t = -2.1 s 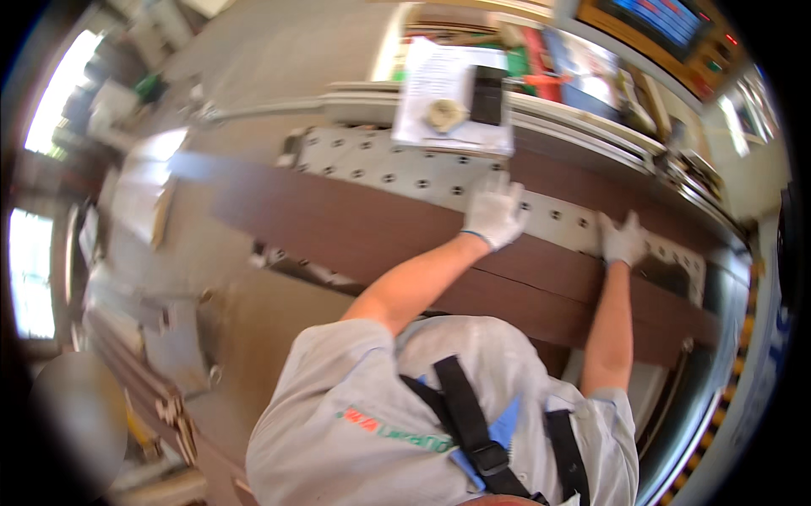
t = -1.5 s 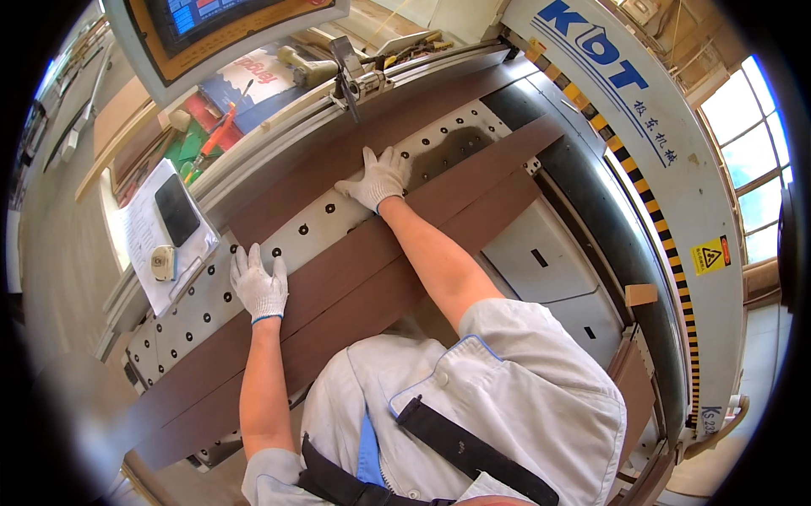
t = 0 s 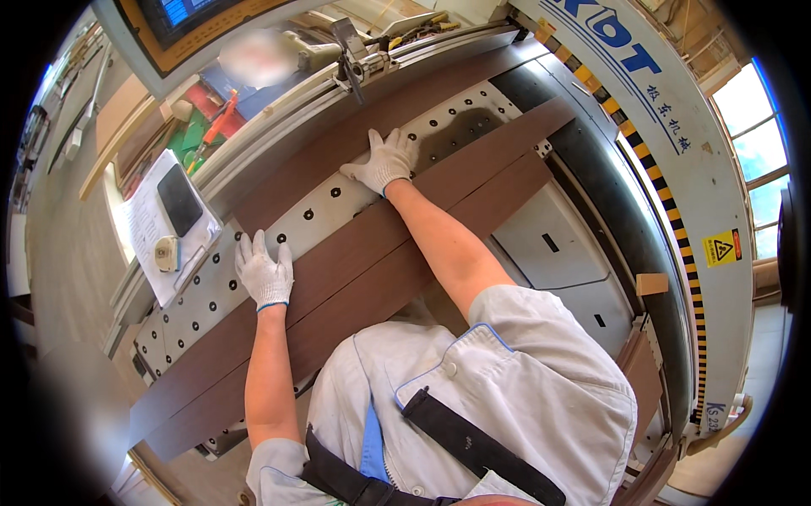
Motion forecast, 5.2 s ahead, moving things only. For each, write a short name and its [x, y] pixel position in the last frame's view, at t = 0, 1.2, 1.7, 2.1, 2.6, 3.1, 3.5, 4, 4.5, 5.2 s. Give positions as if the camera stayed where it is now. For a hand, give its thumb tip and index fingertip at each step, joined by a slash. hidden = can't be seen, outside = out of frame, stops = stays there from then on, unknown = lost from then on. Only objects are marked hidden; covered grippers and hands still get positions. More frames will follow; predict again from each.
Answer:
shorter dark brown wood panel: [357, 132] [357, 131] [356, 131] [375, 118] [406, 100] [394, 104] stops
metal sliding fence stop with black levers: [361, 67] [361, 67] [361, 67] [361, 67] [361, 67] [359, 69] [368, 64] [369, 65] [220, 156] [219, 176]
clipboard with papers, phone and tape measure: [171, 226] [171, 226] [171, 226] [171, 226] [171, 226] [165, 230] [142, 252] [126, 250] stops
left hand: [281, 247]/[258, 230] [282, 246]/[258, 232] [281, 246]/[258, 233] [297, 235]/[277, 221] [327, 212]/[307, 195] [169, 292]/[173, 279] [151, 310]/[161, 299] [206, 296]/[208, 293] [227, 203]/[192, 186] [228, 204]/[195, 203]
right hand: [347, 169]/[376, 131] [347, 170]/[376, 132] [346, 170]/[376, 130] [362, 160]/[391, 122] [391, 141]/[416, 108] [341, 104]/[355, 88] [390, 58]/[388, 53] [387, 69]/[381, 55] [262, 162]/[244, 150] [367, 66]/[369, 62]

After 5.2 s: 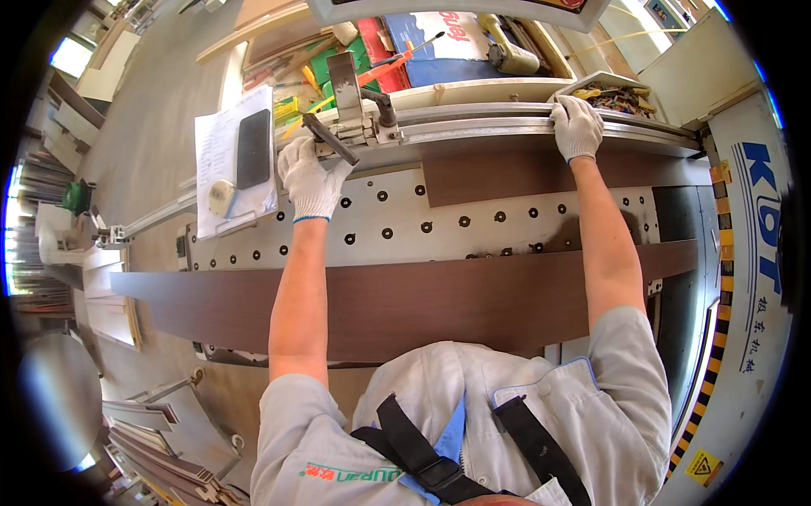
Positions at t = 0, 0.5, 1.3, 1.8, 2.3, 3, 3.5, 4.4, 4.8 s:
metal sliding fence stop with black levers: [355, 126] [360, 127] [369, 128] [360, 129] [317, 140] [316, 138] [313, 132] [312, 108] [318, 124]
left hand: [351, 161]/[316, 141] [330, 157]/[314, 125] [282, 182]/[274, 137] [334, 156]/[328, 132] [287, 133]/[294, 134] [293, 160]/[293, 135] [283, 146]/[291, 140] [299, 140]/[299, 126] [303, 152]/[286, 125]
right hand: [558, 104]/[561, 99] [561, 103]/[562, 97] [563, 103]/[565, 98] [563, 103]/[565, 99] [562, 103]/[565, 99] [562, 101]/[564, 96] [562, 100]/[562, 93] [452, 271]/[480, 241] [463, 235]/[486, 198]

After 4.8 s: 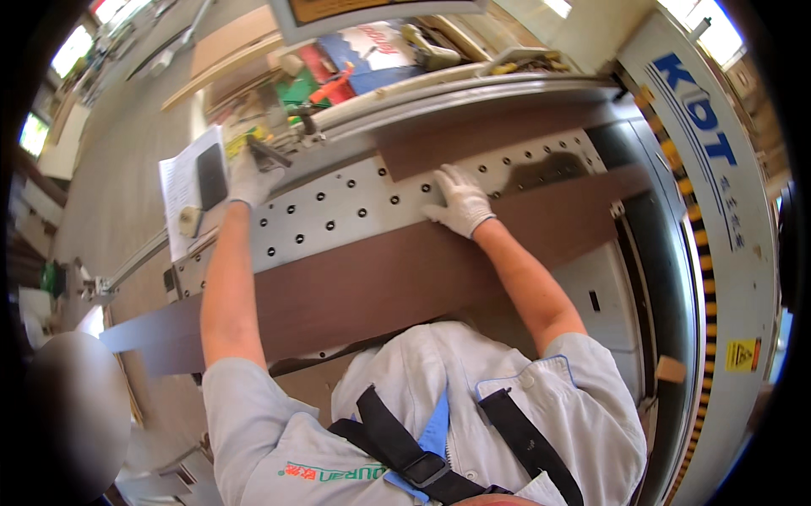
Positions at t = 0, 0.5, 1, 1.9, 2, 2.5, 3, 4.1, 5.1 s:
shorter dark brown wood panel: [504, 130] [504, 132] [492, 133] [499, 132] [500, 131] [497, 130] [496, 130] [501, 129] [469, 137]
left hand: [275, 167]/[257, 147] [271, 170]/[242, 147] [265, 183]/[258, 171] [272, 178]/[267, 163] [282, 174]/[271, 159] [245, 122]/[249, 114] [259, 101]/[263, 93] [270, 77]/[270, 85] [315, 199]/[306, 179]
right hand: [428, 208]/[439, 172] [433, 175]/[432, 148] [422, 178]/[422, 152] [423, 178]/[423, 151] [424, 178]/[424, 152] [424, 180]/[422, 152] [424, 181]/[423, 153] [423, 181]/[424, 152] [366, 199]/[366, 172]

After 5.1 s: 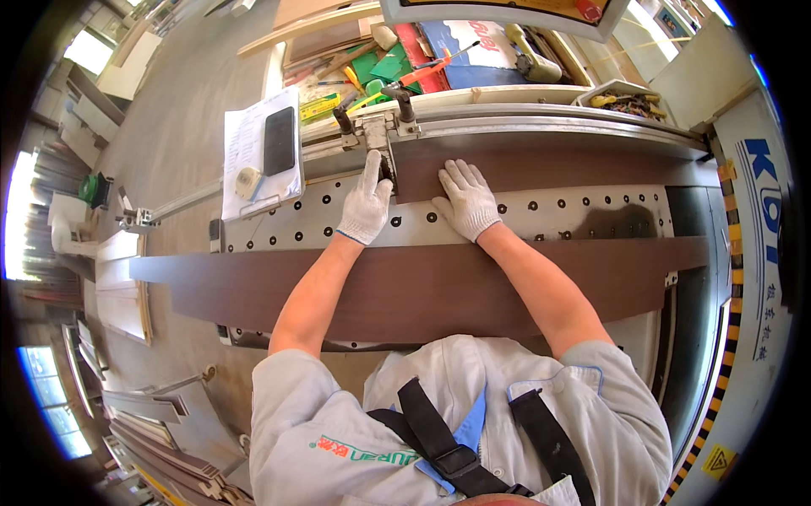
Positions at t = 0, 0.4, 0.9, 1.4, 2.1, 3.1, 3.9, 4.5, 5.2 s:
shorter dark brown wood panel: [558, 168] [557, 169] [564, 161] [563, 154] [572, 155] [566, 162] [553, 144] [553, 165] [551, 167]
left hand: [385, 187]/[380, 164] [394, 191]/[386, 172] [395, 197]/[373, 185] [380, 202]/[357, 188] [573, 33]/outside [537, 283]/[526, 241] [397, 258]/[356, 232] [359, 249]/[326, 229] [361, 250]/[332, 230]
right hand: [437, 200]/[444, 171] [438, 199]/[444, 171] [604, 173]/[633, 187] [593, 168]/[620, 171] [584, 176]/[612, 177] [590, 166]/[620, 167] [580, 159]/[600, 161] [402, 195]/[444, 150] [405, 192]/[445, 149]

